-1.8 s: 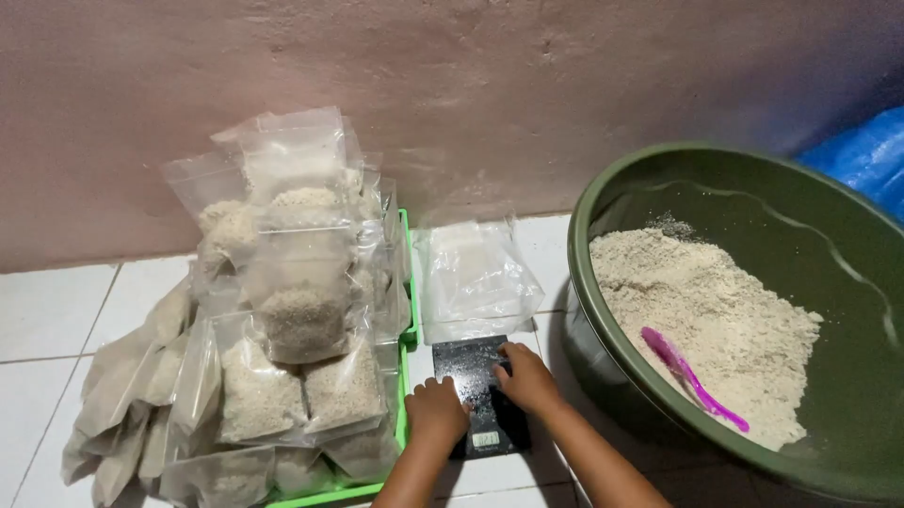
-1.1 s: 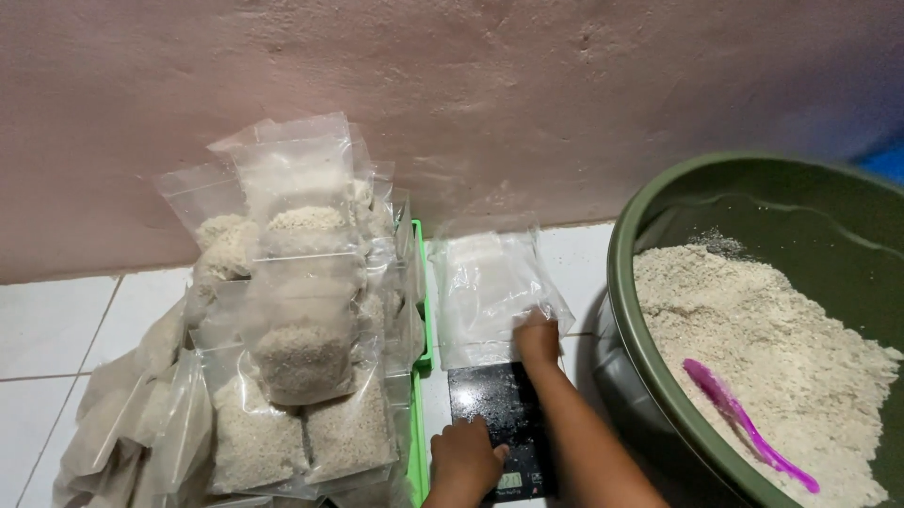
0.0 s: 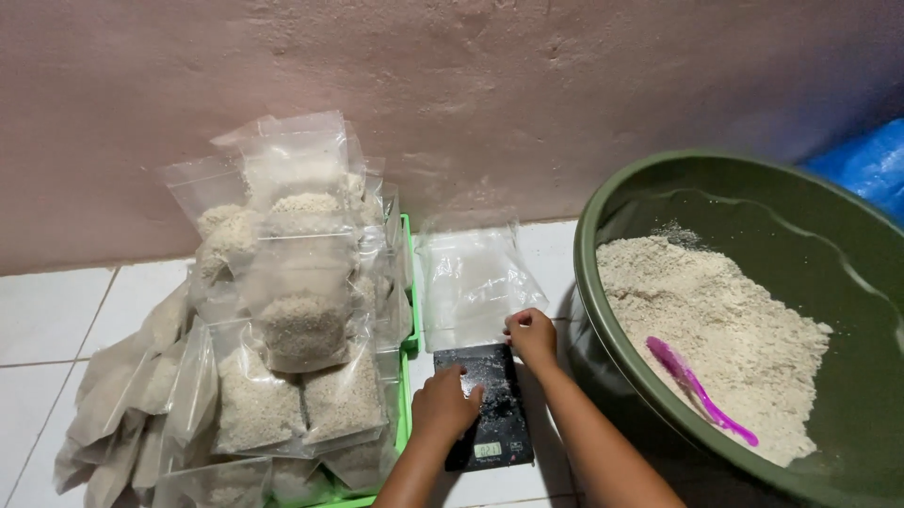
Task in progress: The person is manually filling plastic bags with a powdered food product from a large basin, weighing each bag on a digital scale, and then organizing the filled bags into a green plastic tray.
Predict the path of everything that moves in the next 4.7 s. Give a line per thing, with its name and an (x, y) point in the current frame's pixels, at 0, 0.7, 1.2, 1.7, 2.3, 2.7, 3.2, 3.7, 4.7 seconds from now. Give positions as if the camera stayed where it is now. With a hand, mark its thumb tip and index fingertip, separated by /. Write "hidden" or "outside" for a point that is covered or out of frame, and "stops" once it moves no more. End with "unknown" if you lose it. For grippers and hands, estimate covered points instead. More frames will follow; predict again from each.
small clear zip bag: hidden (486, 342) (514, 381) (517, 445) (514, 432) (515, 429) (522, 435) (511, 424) (516, 428)
left hand: (478, 389)/(459, 375) (486, 377)/(459, 334) (527, 438)/(521, 408) outside/(519, 457) (534, 485)/(520, 434) (535, 489)/(518, 432) (524, 486)/(516, 429) (513, 471)/(522, 443) (510, 483)/(518, 458)
right hand: (510, 323)/(512, 324) (531, 325)/(532, 320) (536, 395)/(529, 379) (543, 479)/(531, 438) (535, 458)/(524, 435) (536, 462)/(525, 432) (537, 456)/(530, 454) (522, 477)/(522, 458) (551, 459)/(538, 427)

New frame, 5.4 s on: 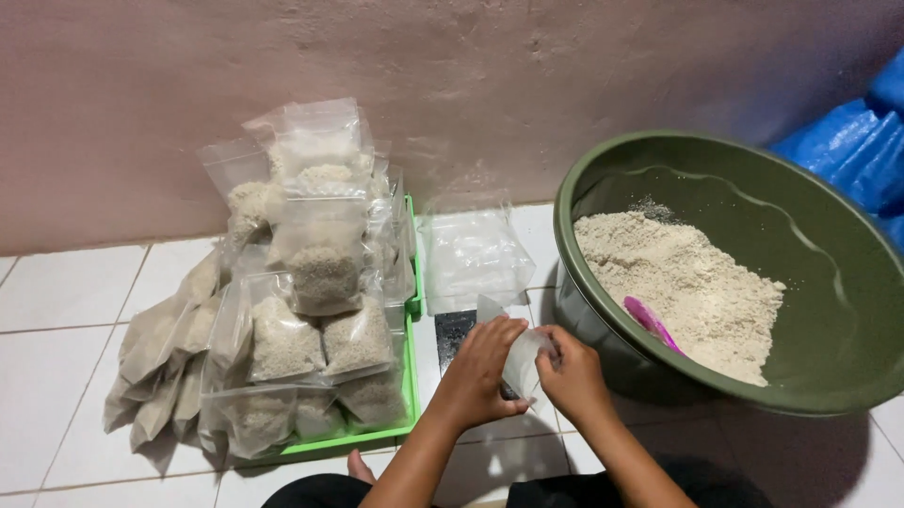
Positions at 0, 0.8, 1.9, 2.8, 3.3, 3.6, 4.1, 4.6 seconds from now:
small clear zip bag: (518, 356) (469, 351) (472, 350) (477, 351) (464, 329) (436, 324) (614, 223) (633, 238)
pink plastic scoop: (653, 325) (653, 325) (653, 325) (653, 325) (653, 325) (653, 325) (653, 325) (673, 339)
left hand: (527, 402)/(529, 328) (466, 387)/(467, 328) (477, 380)/(464, 335) (485, 380)/(466, 333) (481, 365)/(457, 300) (465, 346)/(427, 293) (656, 264)/(601, 193) (663, 267)/(615, 211)
right hand: (545, 358)/(539, 336) (484, 317)/(491, 295) (476, 285)/(500, 274) (481, 290)/(502, 271) (488, 325)/(487, 305) (536, 348)/(520, 331) (711, 389)/(707, 361) (666, 393)/(669, 381)

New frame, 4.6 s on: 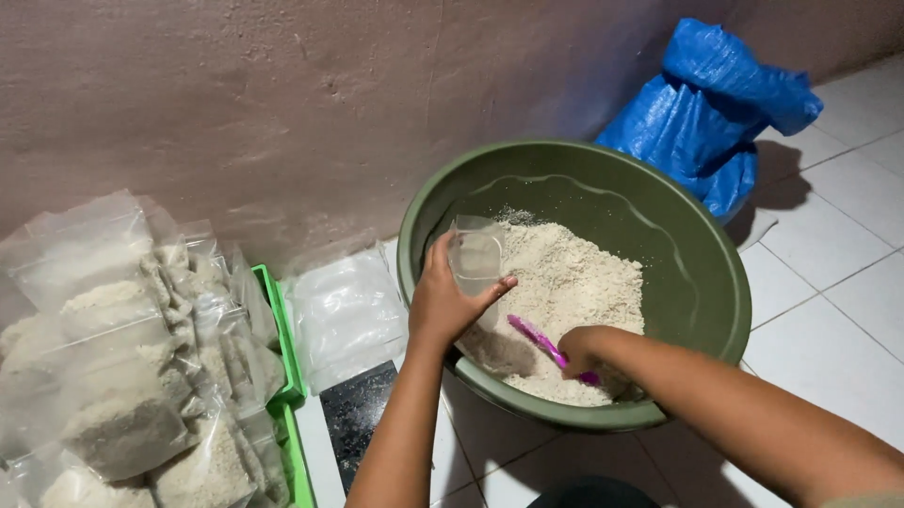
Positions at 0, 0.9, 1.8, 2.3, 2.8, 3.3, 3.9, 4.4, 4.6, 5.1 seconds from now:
small clear zip bag: (477, 262) (464, 259) (477, 266) (509, 270) (527, 284) (519, 284) (512, 277) stops
pink plastic scoop: (547, 346) hidden (508, 329) (600, 257) (556, 269) (516, 271) (577, 244) (566, 356) (550, 355) (581, 272)
left hand: (510, 287)/(456, 237) (501, 279)/(441, 230) (509, 288)/(455, 236) (532, 307)/(486, 240) (549, 320)/(499, 258) (544, 312)/(496, 255) (530, 302)/(490, 256) (533, 306)/(490, 252) stops
right hand: (571, 381)/(573, 368) (497, 287)/(501, 287) (531, 327)/(534, 334) (631, 245)/(645, 265) (580, 253)/(589, 265) (582, 250)/(592, 265) (634, 250)/(633, 267) (595, 367)/(599, 352) (585, 348)/(589, 354) (628, 272)/(629, 286)

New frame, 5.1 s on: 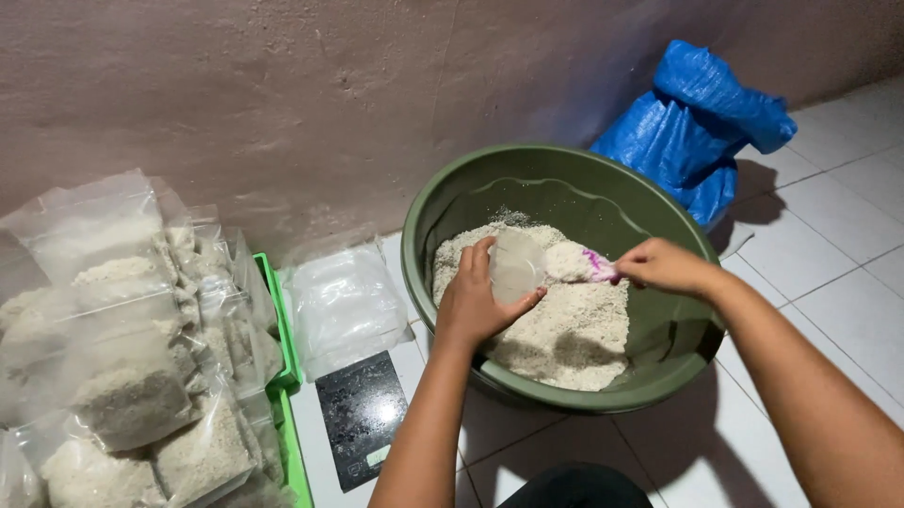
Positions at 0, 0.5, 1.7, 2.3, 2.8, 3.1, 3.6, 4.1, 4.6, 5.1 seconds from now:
small clear zip bag: (516, 268) (519, 277) (495, 262) (501, 264) (503, 268) (506, 277) (498, 273) (497, 267) (486, 259) (488, 265)
pink plastic scoop: (586, 265) (552, 248) (514, 341) (561, 289) (555, 232) (537, 247) (516, 242) (535, 225) (528, 317) (515, 303)
left hand: (541, 297)/(495, 240) (542, 299)/(497, 244) (527, 280)/(471, 241) (528, 288)/(477, 241) (530, 292)/(479, 244) (529, 292)/(480, 246) (525, 293)/(477, 244) (520, 289)/(474, 243) (515, 272)/(460, 242) (517, 275)/(463, 242)
right hand: (625, 272)/(625, 286) (575, 247)/(594, 261) (524, 344)/(534, 348) (583, 291)/(582, 302) (588, 235)/(601, 250) (562, 241)/(584, 256) (554, 232)/(565, 251) (575, 224)/(591, 245) (553, 312)/(556, 310) (534, 303)/(538, 312)

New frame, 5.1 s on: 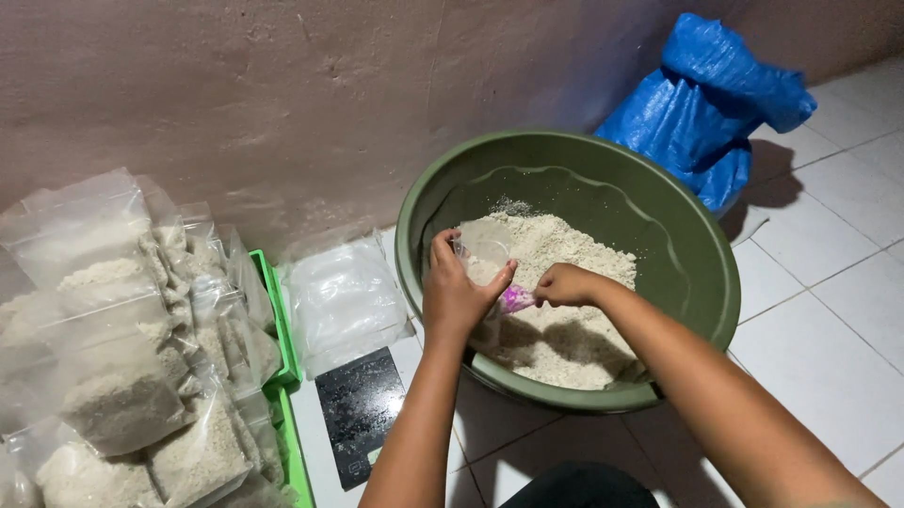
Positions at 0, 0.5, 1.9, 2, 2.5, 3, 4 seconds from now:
small clear zip bag: (483, 260) (498, 261) (496, 264) (498, 264) (504, 259) (532, 264) (339, 381)
pink plastic scoop: (514, 298) (564, 220) (550, 345) (562, 344) stops
left hand: (514, 270)/(457, 236) (522, 287)/(472, 241) (520, 288)/(471, 237) (521, 287)/(471, 234) (522, 285)/(481, 227) (451, 310)/(389, 253) (319, 403)/(315, 371)
right hand: (536, 296)/(539, 305) (609, 228)/(611, 237) (564, 331)/(569, 310) (562, 321)/(566, 296) (528, 270)/(529, 272) (573, 245)/(564, 247) (385, 370)/(371, 363)

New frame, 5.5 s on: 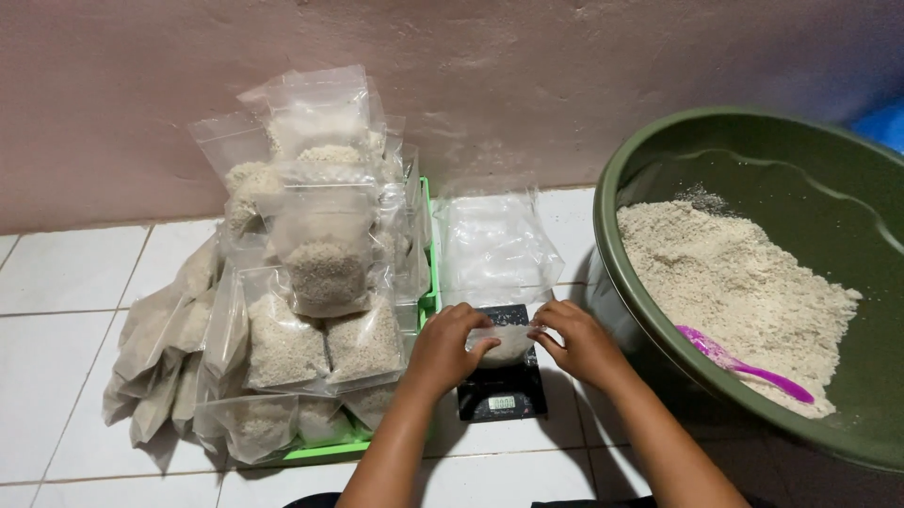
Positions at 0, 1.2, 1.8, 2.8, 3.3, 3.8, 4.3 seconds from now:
small clear zip bag: (501, 346) (512, 352) (513, 353) (501, 348) (498, 344) (489, 354) (370, 354)
left hand: (492, 349)/(488, 331) (509, 347)/(503, 338) (507, 345)/(503, 342) (483, 356)/(479, 333) (477, 348)/(472, 340) (479, 369)/(447, 326) (391, 371)/(321, 343)
right hand: (539, 340)/(538, 334) (533, 346)/(533, 341) (531, 341)/(529, 347) (539, 337)/(542, 338) (531, 332)/(523, 328) (523, 333)/(514, 323) (394, 345)/(383, 341)

